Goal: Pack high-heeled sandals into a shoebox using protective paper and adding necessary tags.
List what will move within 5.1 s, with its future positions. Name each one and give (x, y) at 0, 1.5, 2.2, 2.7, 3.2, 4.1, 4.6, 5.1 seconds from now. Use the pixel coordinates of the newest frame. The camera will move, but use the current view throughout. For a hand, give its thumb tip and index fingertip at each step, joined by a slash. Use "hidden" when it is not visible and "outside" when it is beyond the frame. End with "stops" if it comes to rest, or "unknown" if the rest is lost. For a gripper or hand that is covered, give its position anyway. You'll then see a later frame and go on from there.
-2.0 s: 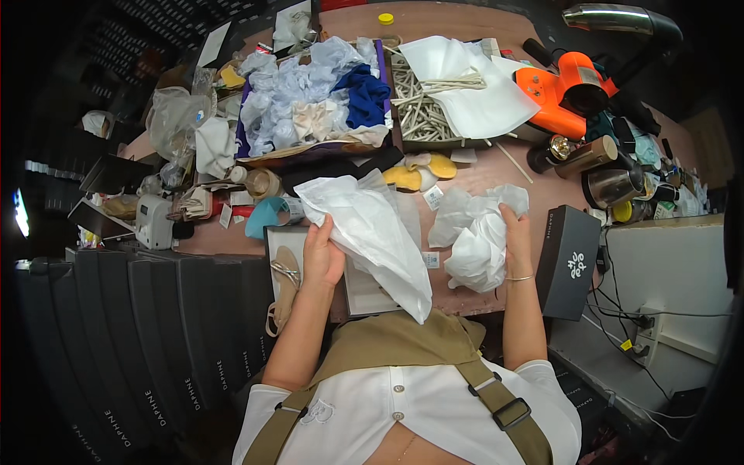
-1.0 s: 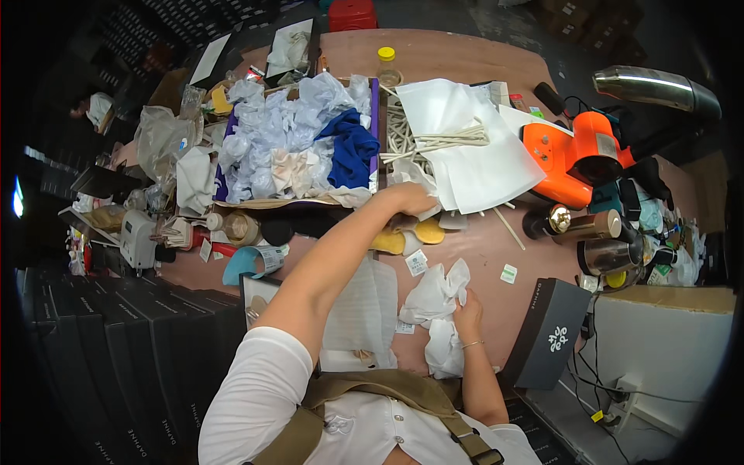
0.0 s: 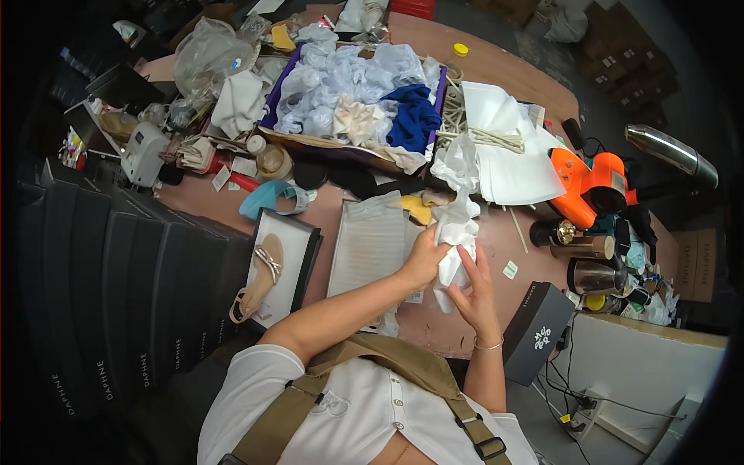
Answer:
beige high-heeled sandal: (259, 277) (264, 285) (278, 280) (263, 278) stops
beige high-heeled sandal: hidden (371, 284) (378, 300) (367, 317) (366, 314) (365, 324) (364, 330) (367, 315)
white ribbed foam sheet: (372, 246) (377, 265) (379, 274) (361, 267) (377, 269) (377, 275) (387, 280) (386, 269)
left hand: (452, 242)/(461, 225) (259, 286)/(259, 270) (271, 276)/(273, 266) (339, 287)/(375, 299) (351, 294)/(371, 295) (362, 338)/(382, 325) (350, 328)/(353, 322) (415, 379)/(440, 364)
right hand: (454, 274)/(465, 245) (363, 298)/(366, 288) (374, 323)/(383, 280) (358, 344)/(376, 317) (377, 326)/(384, 319) (376, 346)/(378, 341) (368, 350)/(373, 341) (369, 345)/(373, 334)

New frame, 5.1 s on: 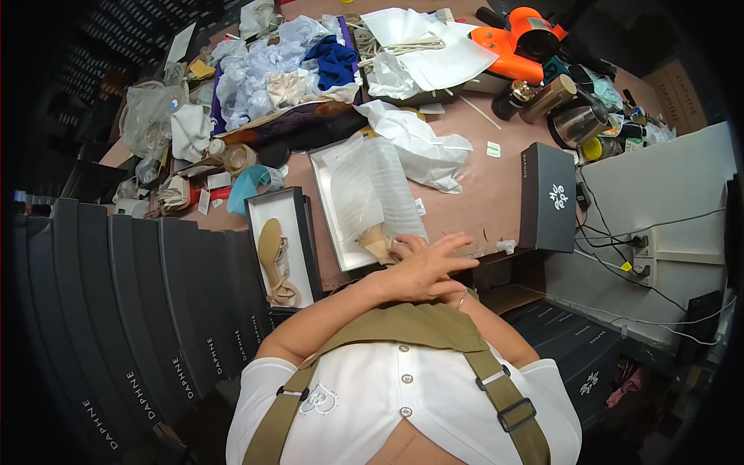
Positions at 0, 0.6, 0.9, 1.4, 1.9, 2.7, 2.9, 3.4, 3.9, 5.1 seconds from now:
white tissue paper sheet: (421, 149) (421, 149) (421, 149) (421, 149) (421, 149) (421, 149) (421, 149) (421, 149) (418, 143) (435, 183)
beige high-heeled sandal: (377, 242) (354, 235) (374, 223) (447, 212) (447, 212) (447, 212) (447, 212) (454, 204) (321, 236) (336, 237)
white ribbed foam sheet: (372, 192) (345, 206) (332, 216) (333, 219) (352, 207) (362, 219) (365, 234) (356, 220) (366, 220) (366, 220)
open shoebox with white interior: (355, 203) (355, 203) (355, 203) (355, 203) (355, 203) (358, 207) (359, 221) (352, 201) stops
left hand: (450, 278)/(464, 250) (294, 238)/(294, 234) (278, 247)/(282, 243) (269, 265)/(270, 260) (344, 212)/(330, 199) (326, 218)/(338, 209) (335, 233)/(318, 222) (387, 242)/(379, 217) (301, 213)/(325, 195) (338, 233)/(357, 218)
right hand: (394, 272)/(391, 258) (367, 262)/(360, 224) (397, 252)/(382, 217) (348, 225)/(338, 199) (331, 225)/(319, 208) (385, 219)/(396, 180) (384, 228)/(395, 201) (456, 232)/(451, 208) (388, 149)/(385, 122) (381, 157)/(363, 156)

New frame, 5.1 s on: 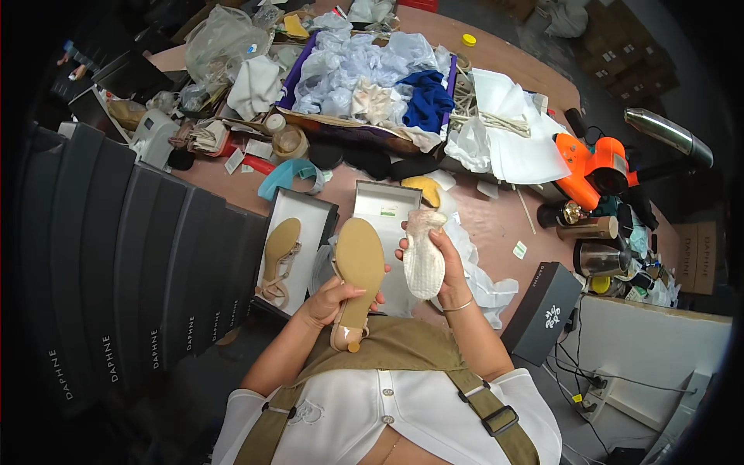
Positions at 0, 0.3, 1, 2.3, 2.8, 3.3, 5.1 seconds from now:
beige high-heeled sandal: (278, 258) (278, 258) (278, 258) (278, 258) (278, 258) (278, 258) (346, 305)
beige high-heeled sandal: (356, 279) (329, 284) (299, 268) (338, 297) (354, 321) (362, 303) (375, 251)
yellow and white wiping pad: (423, 253) (366, 260) (278, 131) (341, 270) (347, 275) (378, 256) (345, 316)
left hand: (362, 281)/(382, 270) (337, 290)/(350, 271) (314, 279)/(331, 269) (360, 316)/(364, 304) (371, 337)/(376, 322) (367, 333)/(374, 316) (344, 303)/(367, 323)
right hand: (432, 230)/(415, 216) (361, 250)/(355, 238) (294, 141)/(277, 118) (356, 285)/(344, 272) (361, 305)/(352, 295) (376, 300)/(374, 289) (366, 301)/(361, 291)

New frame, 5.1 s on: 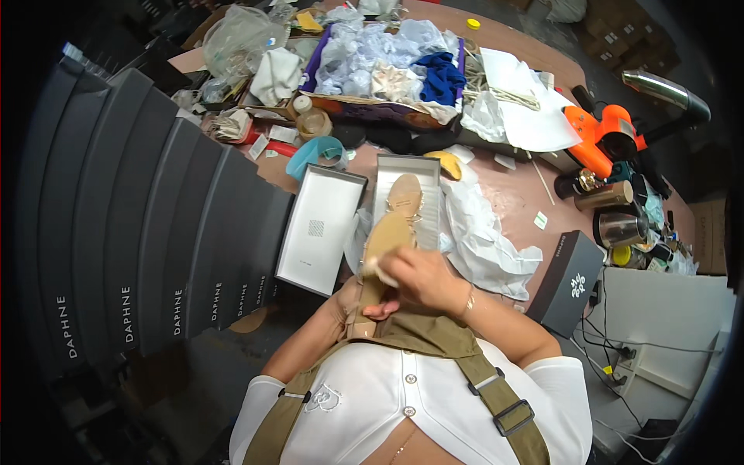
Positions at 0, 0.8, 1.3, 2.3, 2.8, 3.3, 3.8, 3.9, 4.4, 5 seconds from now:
beige high-heeled sandal: (378, 267) (374, 268) (369, 253) (361, 236) (365, 240) (381, 235) (377, 290) (377, 281) (303, 228) (303, 228)
beige high-heeled sandal: (402, 203) (402, 203) (402, 203) (402, 203) (402, 203) (402, 203) (402, 203) (402, 203) (407, 220) (425, 235)
yellow and white wiping pad: (380, 269) (401, 228) (412, 188) (481, 189) stops
left hand: (376, 264)/(400, 284) (373, 265)/(393, 292) (370, 239)/(388, 255) (343, 206)/(367, 204) (313, 219)/(325, 188) (312, 212)/(330, 205) (330, 267)/(365, 268) (345, 283)/(365, 274) (354, 235)/(351, 215) (414, 228)/(416, 212)
right hand: (400, 257)/(395, 245) (395, 262)/(395, 248) (420, 205)/(418, 192) (383, 280)/(383, 249) (410, 275)/(398, 243) (443, 232)/(405, 238) (421, 275)/(403, 250) (417, 249)/(413, 222) (410, 225)/(415, 219) (441, 208)/(438, 205)

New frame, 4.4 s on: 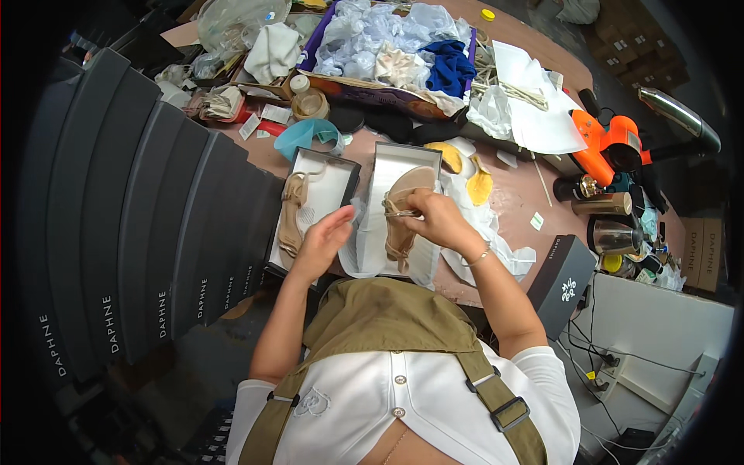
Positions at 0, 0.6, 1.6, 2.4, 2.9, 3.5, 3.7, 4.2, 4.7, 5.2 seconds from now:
beige high-heeled sandal: (403, 215) (424, 238) (370, 213) (397, 196) (410, 199) stops
crumpled translucent tissue paper: hidden hidden hidden hidden (332, 27) (403, 187) (391, 202) (390, 237) (369, 200) (373, 207)
left hand: (346, 228)/(342, 205) (411, 227)/(413, 207) (374, 211)/(409, 211) (397, 216)/(397, 203) (360, 108)/(314, 70) (394, 193)/(396, 186) (367, 195)/(376, 188) (377, 229)/(383, 223) (324, 190)/(340, 187) (333, 201)/(334, 188)
right hand: (405, 220)/(411, 213) (440, 206)/(437, 201) (421, 246)/(420, 224) (370, 42)/(369, 17) (383, 26)/(380, 24) (397, 213)/(399, 210) (421, 211)/(414, 212) (390, 244)/(389, 236) (517, 171)/(504, 177) (490, 177)/(496, 168)

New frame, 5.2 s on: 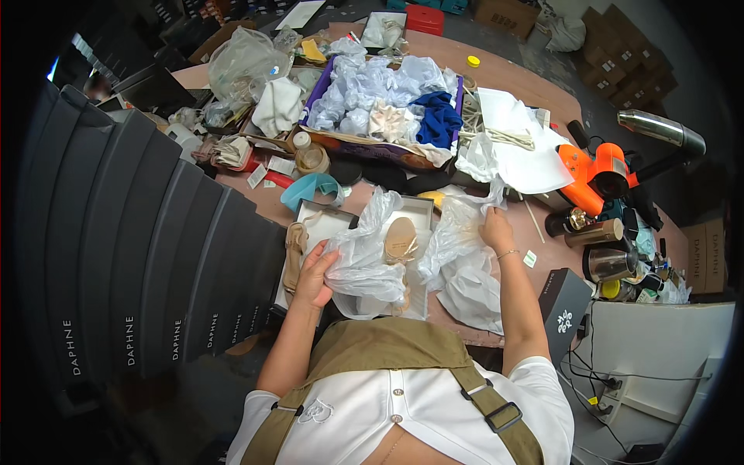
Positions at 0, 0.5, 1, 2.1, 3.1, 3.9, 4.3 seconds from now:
crumpled translucent tissue paper: (367, 256) (369, 252) (413, 250) (374, 241) (375, 280) (364, 281) (392, 298)
crumpled translucent tissue paper: (459, 232) (455, 254) stops
left hand: (331, 251)/(332, 240) (338, 242)/(349, 237) (370, 273)/(366, 266) (347, 244)/(341, 234) (337, 250)/(358, 219) (342, 256)/(361, 253) (366, 294)/(374, 273)
right hand: (480, 220)/(486, 211) (468, 218)/(484, 193) (450, 238)/(442, 224) (396, 292)/(405, 271) (395, 262)/(392, 240) (394, 286)/(370, 273) (391, 308)/(376, 266)

